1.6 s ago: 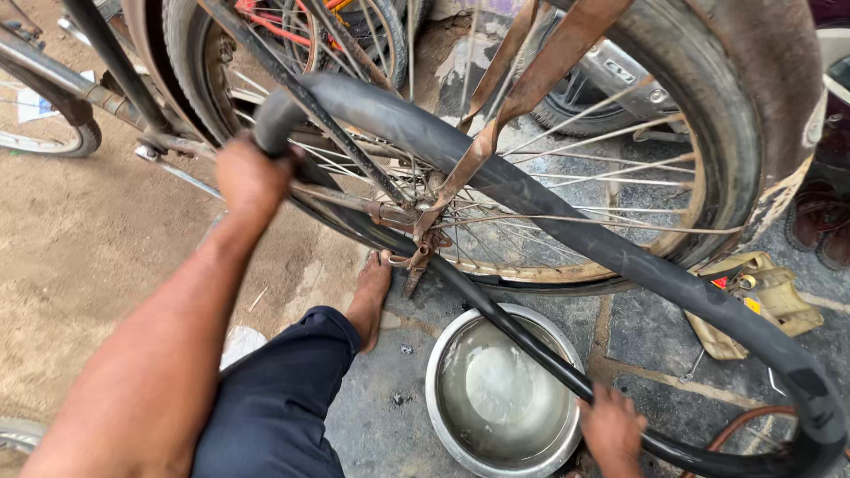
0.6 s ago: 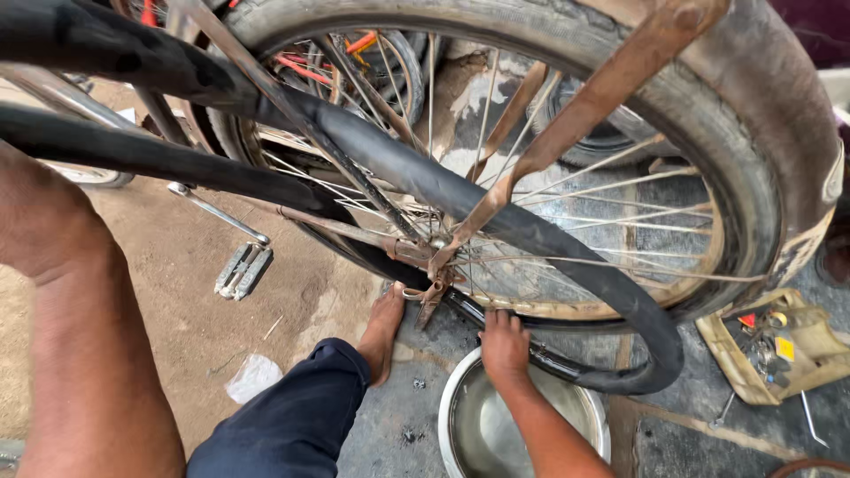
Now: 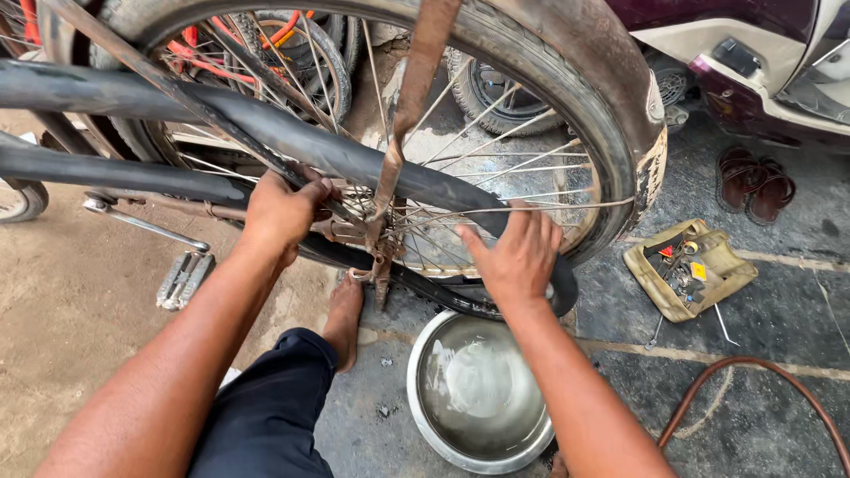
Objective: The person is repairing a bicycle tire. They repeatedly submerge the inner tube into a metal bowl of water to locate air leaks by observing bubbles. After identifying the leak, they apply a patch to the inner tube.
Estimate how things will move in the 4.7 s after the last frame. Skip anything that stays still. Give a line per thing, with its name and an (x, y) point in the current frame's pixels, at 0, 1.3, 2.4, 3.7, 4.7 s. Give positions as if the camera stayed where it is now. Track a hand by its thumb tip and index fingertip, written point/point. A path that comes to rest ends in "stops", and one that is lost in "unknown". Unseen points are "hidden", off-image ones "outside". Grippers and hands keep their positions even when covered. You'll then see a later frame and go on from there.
black rubber inner tube: (345, 159) (371, 172) (482, 191) (628, 268) (650, 282)
left hand: (330, 181)/(325, 175) (182, 168)/(133, 158) (332, 219)/(315, 232) (413, 373)/(435, 369) (424, 375)/(434, 360)
right hand: (462, 233)/(516, 197) (539, 261)/(574, 233) (700, 318)/(752, 295) (544, 426)/(522, 406) (574, 431)/(549, 407)

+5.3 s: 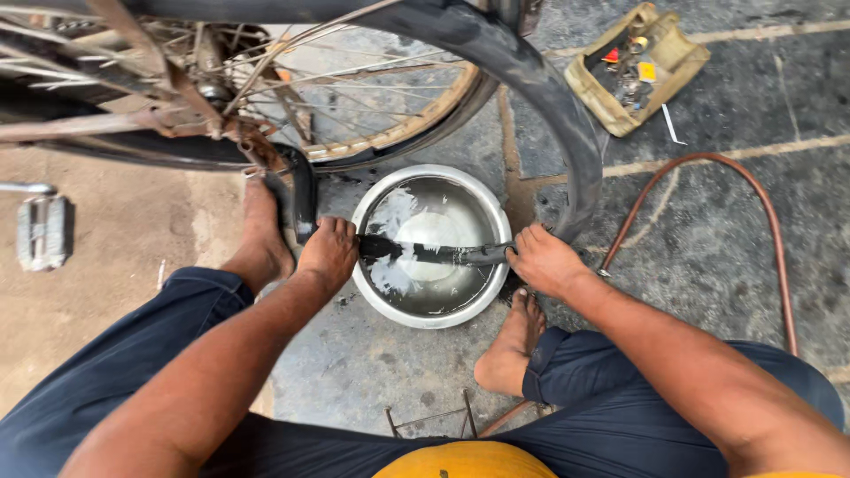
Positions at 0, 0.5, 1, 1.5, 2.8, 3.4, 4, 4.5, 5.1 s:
black rubber inner tube: (531, 80) (512, 84) (507, 83) (495, 77) (356, 78) (390, 52) (443, 43) (347, 27) (233, 23)
left hand: (346, 255)/(343, 241) (336, 287)/(337, 265) (374, 290)/(395, 267) (373, 295)/(390, 261) (323, 328)/(326, 296) (316, 292)/(362, 288) (182, 174)/(152, 169) outside outside
right hand: (522, 264)/(514, 245) (502, 258)/(497, 244) (502, 259)/(497, 245) (545, 215)/(536, 195) (447, 207)/(441, 197) (456, 282)/(453, 254) (512, 258)/(518, 236) (445, 218)/(449, 190) (450, 207)/(446, 177)

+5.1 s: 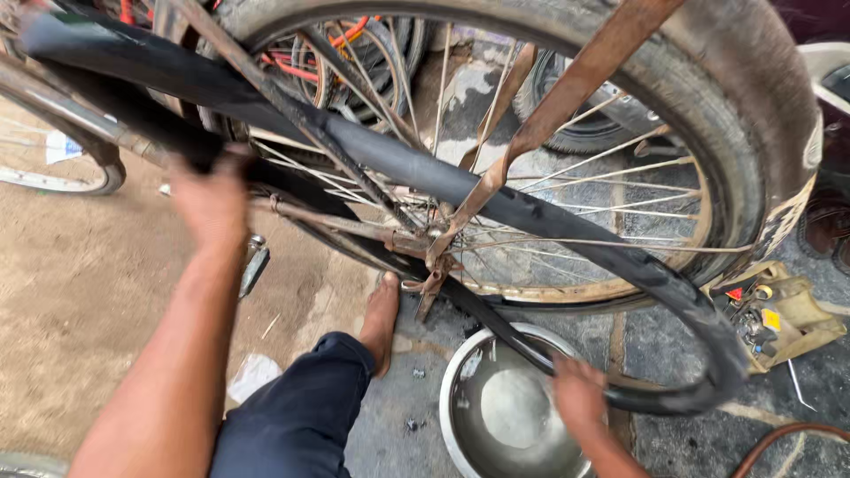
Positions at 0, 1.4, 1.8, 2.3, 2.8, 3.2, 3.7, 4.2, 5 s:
black rubber inner tube: (452, 183) (516, 216) (564, 221) (551, 219) (655, 265) (638, 259) (671, 298) (677, 312) (678, 319)
left hand: (243, 147)/(193, 130) (404, 201)/(399, 203) (300, 184)/(259, 171) (224, 149)/(210, 129) (322, 190)/(308, 174) (402, 352)/(390, 331) (486, 359)/(491, 339) (492, 369)/(492, 337) (484, 351)/(489, 335)
right hand: (548, 373)/(552, 344) (769, 395)/(806, 401) (783, 409)/(815, 428) (749, 395)/(790, 395) (848, 409)/outside (667, 450)/(678, 417) outside outside/(538, 468) outside/(530, 474)

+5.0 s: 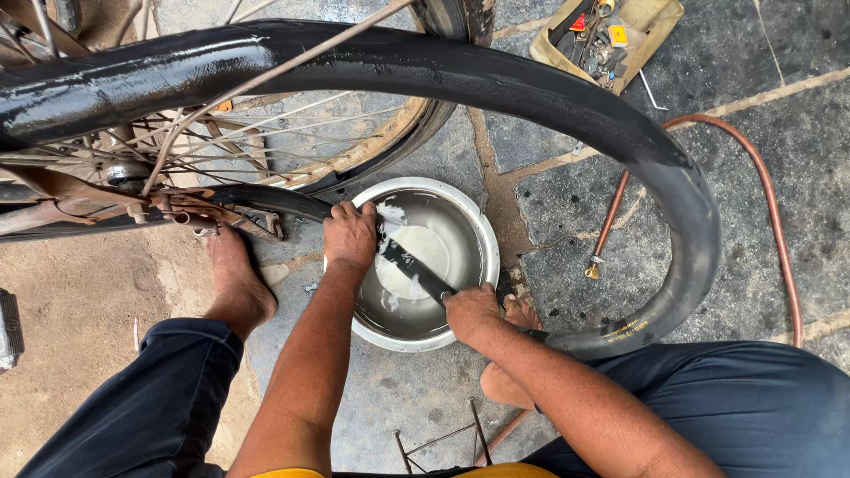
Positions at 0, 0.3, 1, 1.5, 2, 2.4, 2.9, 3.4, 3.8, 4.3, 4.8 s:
black rubber inner tube: (525, 89) (531, 82) (547, 72) (529, 68) (521, 74) (492, 85) (475, 84) (411, 93) (412, 98) (422, 75) (300, 90)
left hand: (363, 229)/(361, 211) (365, 229)/(362, 208) (417, 301)/(449, 269) (353, 324)/(380, 301) (367, 325)/(382, 290) (359, 335)/(357, 311) (363, 336)/(383, 298) (348, 370)/(363, 323) (379, 333)/(389, 296) (383, 341)/(384, 298) (382, 364)/(368, 338)
right hand: (458, 312)/(454, 305) (462, 313)/(452, 300) (511, 312)/(480, 289) (595, 221)/(595, 200) (584, 290)/(564, 265) (542, 282)/(537, 262) (525, 266)/(522, 247) (480, 256)/(476, 241) (480, 253)/(474, 240) (483, 199)/(470, 167) (440, 203)/(429, 183)

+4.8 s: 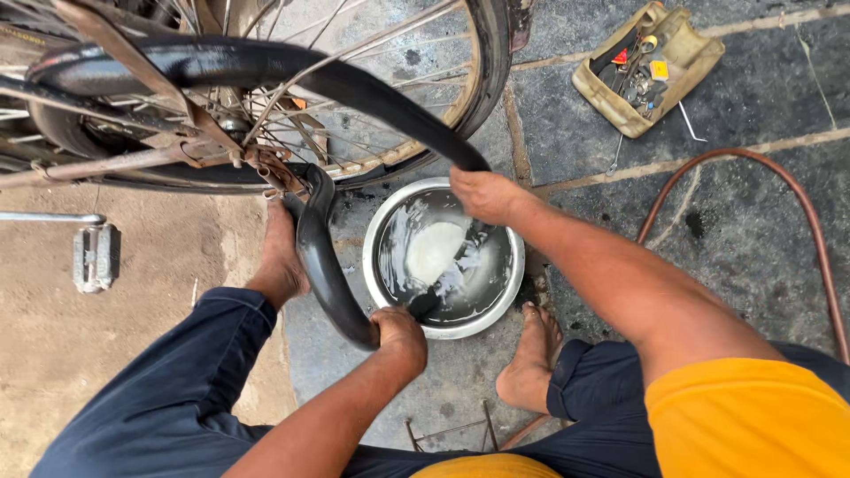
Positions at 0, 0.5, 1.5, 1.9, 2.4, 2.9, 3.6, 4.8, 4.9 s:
black rubber inner tube: (365, 93) (344, 120) (353, 114) (401, 122) (479, 86) (422, 95) (384, 94) (178, 84) (193, 85)
left hand: (403, 349)/(393, 323) (389, 386)/(384, 352) (388, 371)/(387, 351) (378, 394)/(418, 366) (343, 290)/(336, 281) (160, 145)/(108, 142) (107, 121)/(86, 128) (210, 117)/(209, 139) (208, 119)/(213, 147)
right hand: (475, 204)/(466, 185) (453, 214)/(445, 201) (450, 214)/(445, 200) (483, 315)/(470, 287) (595, 335)/(603, 307) (556, 269)/(563, 245) (532, 248)/(532, 215) (391, 130)/(378, 56) (426, 139)/(416, 76)

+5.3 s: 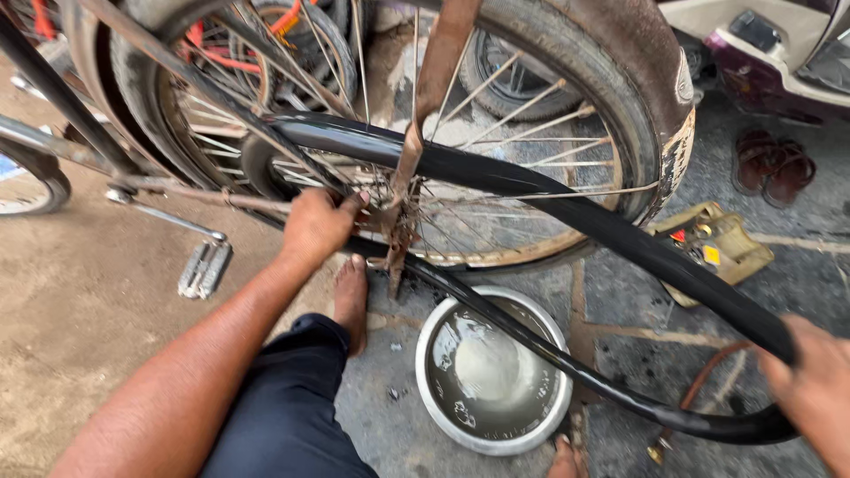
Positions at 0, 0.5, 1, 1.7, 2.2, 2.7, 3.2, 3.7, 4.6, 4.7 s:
black rubber inner tube: (518, 182) (521, 180) (492, 173) (570, 200) (678, 225) (608, 226) (600, 221) (610, 222) (540, 232) (537, 229)
left hand: (363, 195)/(340, 216) (304, 197)/(259, 182) (209, 166)/(176, 149) (300, 217)/(238, 203) (534, 411)/(573, 373) (413, 399)/(448, 392) (427, 402)/(449, 384) (439, 399)/(449, 380) (403, 431)/(406, 405) (405, 430)/(405, 406)
right hand: (714, 344)/(747, 308) (737, 362)/(782, 358) (702, 331)/(754, 320) (772, 368)/(830, 351) outside (643, 377)/(664, 366) (638, 384)/(651, 369) (652, 374)/(668, 352) (553, 367)/(567, 346) (551, 362)/(564, 342)

